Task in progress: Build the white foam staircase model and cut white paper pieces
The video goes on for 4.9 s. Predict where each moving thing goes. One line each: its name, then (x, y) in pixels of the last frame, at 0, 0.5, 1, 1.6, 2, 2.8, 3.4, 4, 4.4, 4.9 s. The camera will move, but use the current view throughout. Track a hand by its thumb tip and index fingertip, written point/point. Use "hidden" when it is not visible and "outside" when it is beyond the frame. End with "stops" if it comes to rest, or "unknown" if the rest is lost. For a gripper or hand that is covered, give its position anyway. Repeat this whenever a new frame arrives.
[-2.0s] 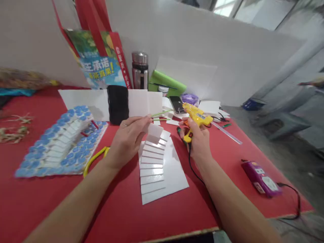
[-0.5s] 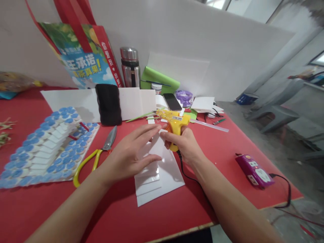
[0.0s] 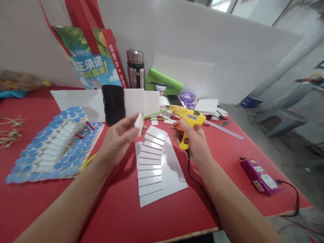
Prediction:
yellow hot glue gun: (188, 120) (177, 129) (172, 134) (169, 135) (169, 135) (170, 133) (172, 131) (174, 130) (175, 128) (169, 137)
small white foam step piece: (139, 123) (129, 123) (134, 126) (136, 130) (137, 130) (136, 128) (136, 127) (135, 125) stops
left hand: (139, 127)/(142, 116) (116, 117)/(134, 118) (126, 123)/(140, 123) (133, 128)/(144, 128) (132, 127)/(144, 128) (129, 125)/(143, 125) (126, 124)/(143, 121) (122, 123)/(140, 118) (120, 123)/(139, 118) (123, 123)/(140, 118)
right hand: (180, 120)/(176, 126) (174, 128)/(167, 143) (170, 136)/(164, 154) (166, 139)/(163, 156) (166, 140)/(163, 157) (166, 137)/(165, 154) (168, 132)/(170, 152) (169, 130)/(172, 150) (170, 128)/(173, 148) (164, 143)/(156, 156)

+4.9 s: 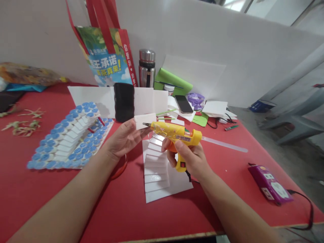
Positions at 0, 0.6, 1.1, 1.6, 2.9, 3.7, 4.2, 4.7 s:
yellow hot glue gun: (179, 136) (177, 136) (177, 136) (179, 133) (184, 128) (220, 135) (224, 141) (223, 143)
small white foam step piece: (144, 121) (147, 122) (147, 123) (145, 122) (143, 121) (139, 118) (148, 128) (151, 134)
left hand: (135, 120)/(150, 116) (140, 123)/(151, 117) (141, 124)/(152, 117) (137, 122)/(151, 116) (132, 120)/(148, 115) (123, 114)/(145, 110) (136, 129)/(153, 122) (136, 130)/(159, 131)
right hand: (175, 140)/(165, 153) (172, 140)/(168, 155) (172, 140)/(170, 156) (174, 136)/(174, 155) (179, 128)/(179, 147) (212, 134)/(209, 142) (215, 140)/(220, 151) (225, 162)/(231, 154)

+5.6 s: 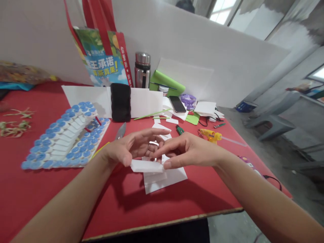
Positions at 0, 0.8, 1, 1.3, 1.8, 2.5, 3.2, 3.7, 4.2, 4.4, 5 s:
small white foam step piece: (147, 166) (177, 121) (166, 122) (161, 123) stops
left hand: (128, 165)/(169, 133) (149, 111)/(149, 116) (155, 113)/(154, 120) (155, 114)/(155, 125) (155, 114)/(156, 125) (156, 116)/(155, 126) (158, 119)/(153, 126) (158, 117)/(156, 126) (160, 119)/(155, 126) (160, 117)/(154, 126) (159, 115)/(158, 125)
right hand: (163, 170)/(152, 162) (181, 127)/(183, 125) (171, 128)/(173, 126) (167, 129)/(170, 128) (166, 130)/(169, 129) (166, 130)/(169, 130) (166, 131)/(169, 129) (170, 123)/(175, 134) (166, 124)/(173, 134) stops

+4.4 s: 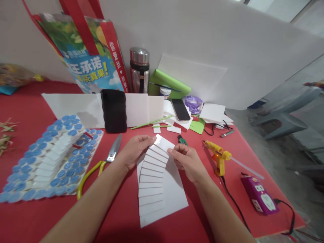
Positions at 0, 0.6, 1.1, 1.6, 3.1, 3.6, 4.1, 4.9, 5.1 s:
left hand: (160, 138)/(153, 145) (159, 134)/(158, 144) (165, 144)/(157, 148) (166, 146)/(160, 148) (157, 133)/(157, 145) (165, 147)/(160, 149) (165, 145)/(161, 148) (155, 133)/(156, 145) (157, 137)/(156, 145)
right hand: (167, 148)/(176, 155) (169, 147)/(177, 157) (167, 148)/(177, 155) (168, 148)/(176, 155) (170, 148)/(177, 157) (169, 149)/(176, 157) (170, 149)/(176, 156) (162, 145)/(164, 148) (160, 146)/(161, 147)

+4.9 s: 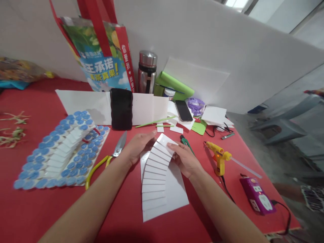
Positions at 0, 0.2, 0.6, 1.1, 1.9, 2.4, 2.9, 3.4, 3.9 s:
left hand: (160, 130)/(160, 142) (162, 134)/(160, 143) (164, 140)/(159, 144) (162, 134)/(160, 141) (154, 128)/(156, 136) stops
right hand: (167, 143)/(167, 146) (165, 143)/(165, 145) (164, 142)/(164, 143) (182, 143)/(181, 142) (169, 205)/(157, 201) (168, 198)/(157, 194) (168, 191)/(156, 181) (169, 184)/(158, 172) (171, 181)/(160, 168)

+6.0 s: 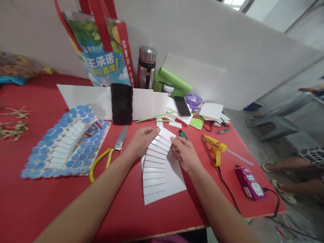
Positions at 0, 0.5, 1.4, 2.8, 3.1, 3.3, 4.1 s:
small white foam step piece: (167, 135) (166, 133) (175, 134) (163, 160) (163, 160) (163, 160) (161, 156)
white foam staircase model: (158, 165) (160, 166) (168, 167) (158, 150) (158, 148) stops
left hand: (164, 130)/(156, 139) (172, 134)/(157, 115) (164, 167)/(154, 134) (152, 177)/(147, 155) (152, 173)/(149, 161) (152, 172)/(149, 160) (149, 171)/(156, 165)
right hand: (170, 137)/(177, 147) (176, 142)/(171, 138) (183, 143)/(187, 150) (178, 163)/(177, 155) (174, 163)/(175, 159) (175, 161)/(176, 158) (173, 163)/(178, 159)

